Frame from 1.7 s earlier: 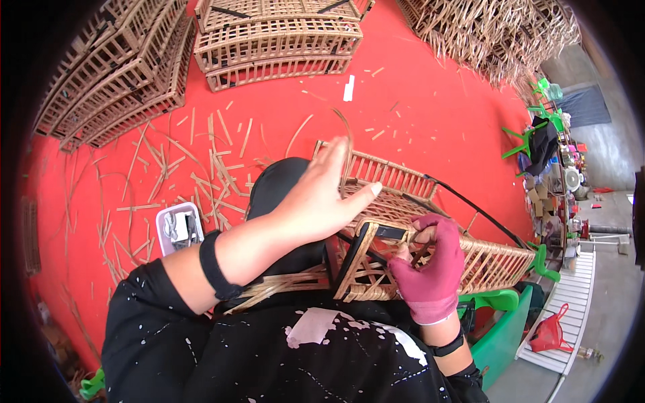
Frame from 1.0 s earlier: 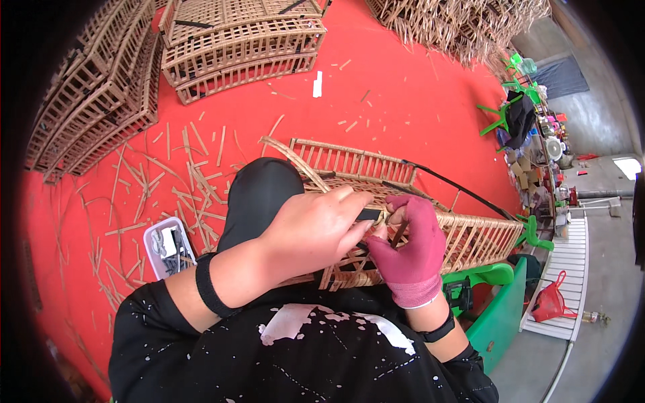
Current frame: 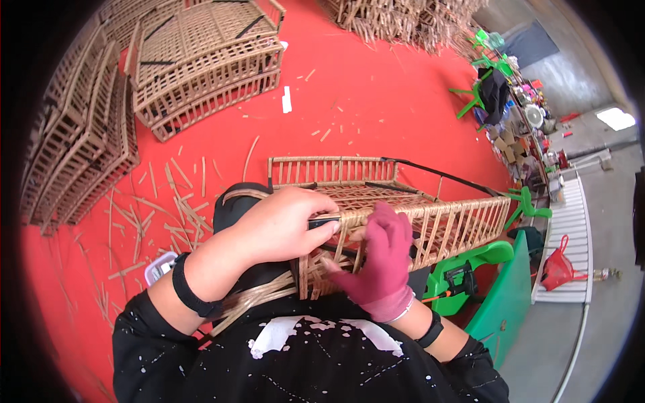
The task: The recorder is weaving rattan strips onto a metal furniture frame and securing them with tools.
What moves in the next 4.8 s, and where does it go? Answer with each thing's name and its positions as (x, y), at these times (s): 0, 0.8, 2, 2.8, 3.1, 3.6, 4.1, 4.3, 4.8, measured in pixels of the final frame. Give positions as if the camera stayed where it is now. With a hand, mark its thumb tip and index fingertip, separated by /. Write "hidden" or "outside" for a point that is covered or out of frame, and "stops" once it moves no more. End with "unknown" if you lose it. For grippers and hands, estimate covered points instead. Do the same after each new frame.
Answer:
woven rattan metal frame: (381, 207) (390, 206) (405, 211) (405, 210) (443, 222) (422, 224) (414, 231) (401, 230) (388, 227)
curved rattan strip: (252, 193) (263, 197) (273, 205) (272, 204) (280, 208) (279, 206) (279, 205) (279, 204) (294, 199)
scissors with red ribbon: hidden hidden hidden hidden hidden (492, 341) (473, 350) (483, 344) (473, 254)
left hand: (335, 230)/(334, 214) (341, 232)/(344, 211) (336, 237)/(337, 221) (340, 240)/(341, 220) (329, 246)/(340, 217) (304, 222)/(312, 199) (313, 238)/(318, 211) (328, 243)/(327, 203) (340, 240)/(339, 224)
right hand: (340, 259)/(366, 227) (353, 238)/(369, 221) (353, 240)/(367, 216) (350, 238)/(359, 215) (358, 256)/(378, 222) (485, 303)/(482, 306) (475, 344)/(478, 345) (486, 338)/(484, 344) (490, 281)/(492, 273)

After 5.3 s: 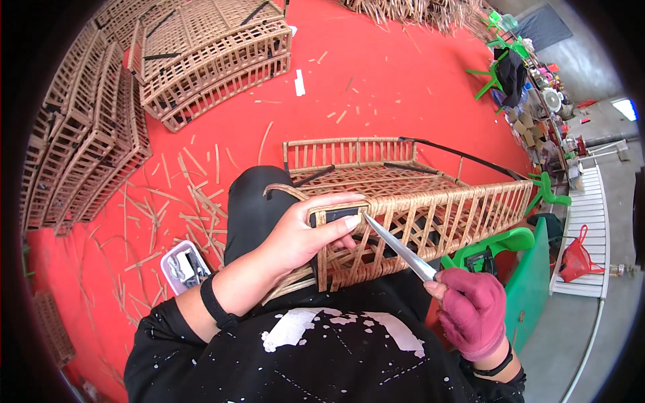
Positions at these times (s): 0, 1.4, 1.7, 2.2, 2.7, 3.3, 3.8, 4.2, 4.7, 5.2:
woven rattan metal frame: (398, 207) (385, 196) (381, 200) (380, 201) (377, 199) (381, 201) (371, 190) (371, 191) (372, 190) (377, 191)
curved rattan strip: (287, 188) (304, 179) stops
scissors with red ribbon: (415, 262) (425, 255) (438, 214) (413, 211) (398, 211) (308, 140) (339, 143) (372, 163) (357, 159) (233, 132)
left hand: (355, 220)/(359, 200) (378, 277)/(385, 260) (350, 248)/(332, 173) (354, 228)/(362, 216) (356, 231)/(361, 219) (356, 234)/(360, 224) (354, 229)/(357, 221) (350, 229)/(356, 220) (351, 228)/(356, 221) (353, 231)/(358, 227)
right hand: (436, 299)/(435, 285) (547, 182)/(493, 248) (575, 179)/(508, 246) (562, 190)/(486, 261) (550, 194)/(474, 266) (352, 31)/(342, 81) (392, 42)/(400, 84) (552, 96)/(465, 180) (522, 75)/(463, 175) (325, 26)/(348, 105)

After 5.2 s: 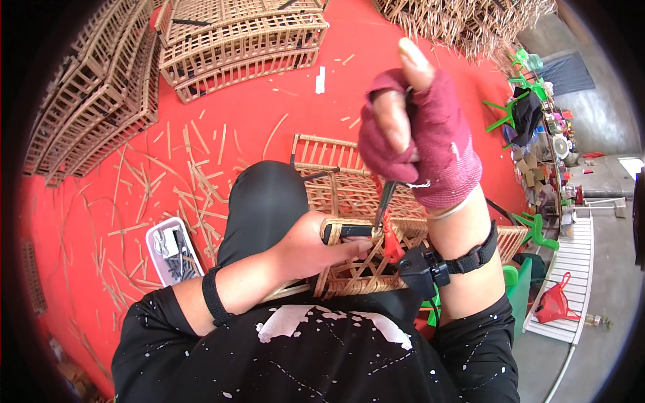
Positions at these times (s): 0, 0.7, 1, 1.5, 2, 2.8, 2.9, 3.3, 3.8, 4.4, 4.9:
woven rattan metal frame: (395, 215) (395, 216) (398, 219) (394, 216) (392, 218) (394, 219) (402, 221) (421, 230) (408, 228) (361, 213) (357, 210)
curved rattan strip: (336, 189) (336, 189) (336, 189) (336, 189) (336, 189) (336, 189) (336, 189) (323, 195) (308, 209) (76, 192) (127, 197)
scissors with red ribbon: (389, 189) (392, 175) (386, 172) (378, 172) (368, 189) (465, 230) (472, 239) (438, 235) (416, 240) (427, 232) (441, 237)
left hand: (364, 250)/(369, 246) (361, 250)/(366, 246) (360, 250)/(362, 249) (362, 248)/(363, 249) (363, 252)/(361, 248) (349, 253)/(347, 238) (359, 253)/(356, 243) (375, 253)/(361, 248) (333, 167)/(327, 175) (83, 173)/(91, 158) (144, 192)/(144, 182)
right hand: (408, 47)/(410, 137) (413, 58)/(402, 103) (394, 68)/(388, 104) (370, 85)/(370, 112) (338, 134)/(343, 151) (553, 186)/(530, 208) (562, 205)/(532, 226) (423, 229)/(435, 218) (405, 241)/(417, 222) (421, 234)/(422, 214) (430, 231)/(430, 216)

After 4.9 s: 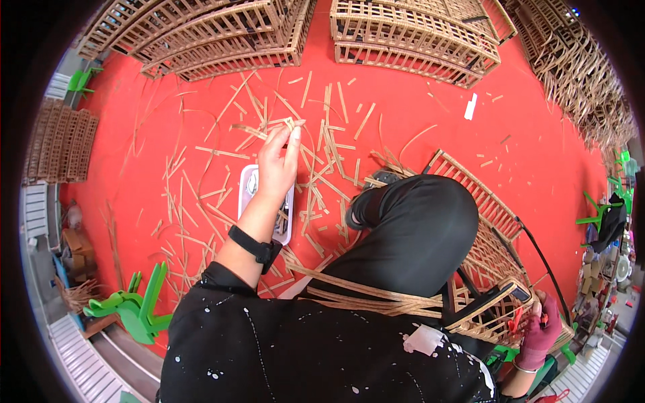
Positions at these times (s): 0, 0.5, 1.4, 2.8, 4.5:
woven rattan metal frame: (491, 260) (499, 267) (499, 276) (507, 300) (512, 300)
curved rattan strip: (270, 127) (294, 182) (308, 210) hidden hidden
scissors with red ribbon: (539, 314) (548, 317) (551, 320) (557, 319) (567, 317)
left hand: (298, 133)/(300, 122) (279, 156)/(292, 159) (305, 225)/(302, 225) (264, 234)/(263, 232) (319, 229)/(326, 236)
right hand: (535, 306)/(540, 294) (542, 307)/(542, 297) (545, 310)/(547, 299) (556, 323)/(563, 307) (561, 317)/(564, 308)

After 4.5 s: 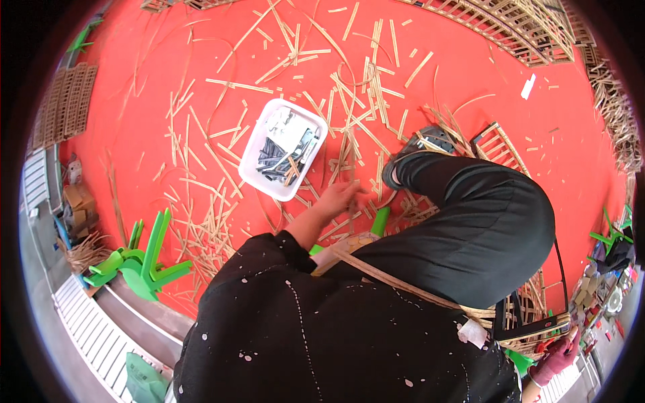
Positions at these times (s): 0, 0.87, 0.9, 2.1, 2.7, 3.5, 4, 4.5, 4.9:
woven rattan metal frame: (526, 297) (535, 310) (536, 310) (543, 335) (526, 313) (533, 285) stops
scissors with red ribbon: (571, 341) (579, 326) (579, 326) hidden (578, 341) (498, 394) (467, 392) (454, 402) (454, 402)
white plastic tub of parts: (283, 149) (299, 143) (303, 141) (309, 129) stops
long rattan strip: hidden hidden hidden hidden hidden hidden (612, 261) (630, 249) (636, 249)
left hand: (356, 186)/(362, 194) (306, 185)/(309, 185) (315, 183)/(317, 182) (279, 190)/(275, 192) (264, 206)/(267, 210) (508, 6)/(485, 2) (612, 267)/(601, 253) (611, 250)/(610, 226) (603, 249)/(606, 238)
right hand: (567, 339)/(571, 329) (575, 339)/(583, 329) (575, 338)/(582, 329) (580, 343)/(576, 333) (578, 346)/(575, 332) (505, 392)/(500, 387) (475, 385)/(467, 388) outside outside

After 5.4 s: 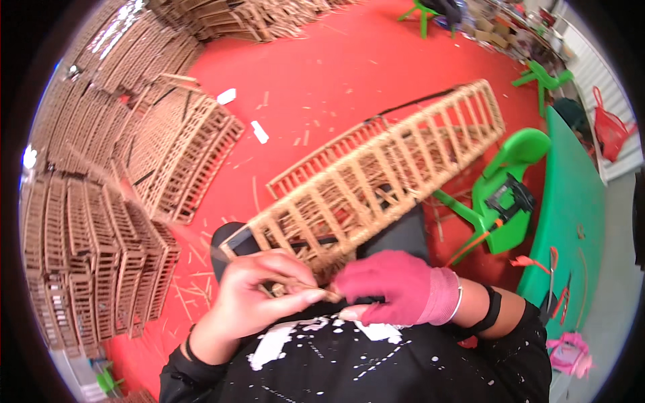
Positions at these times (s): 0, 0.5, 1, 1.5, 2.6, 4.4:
woven rattan metal frame: (358, 181) (358, 181) (358, 181) (358, 181) (360, 192) (358, 202)
long rattan strip: (267, 275) (188, 233) (171, 226) (171, 224) (195, 167) (186, 127)
black pneumatic staple gun: (510, 198) (510, 198) (510, 201) (504, 206) (514, 180) (302, 230)
left hand: (312, 296)/(307, 288) (246, 253)/(251, 246) (201, 240)/(203, 233) (199, 234)/(202, 230) (233, 229)/(233, 218) (234, 217)/(233, 216)
right hand: (352, 306)/(348, 292) (416, 234)/(404, 229) (515, 215)/(511, 221) (515, 207)/(503, 209) (512, 212)/(510, 188) (333, 303)/(292, 254)

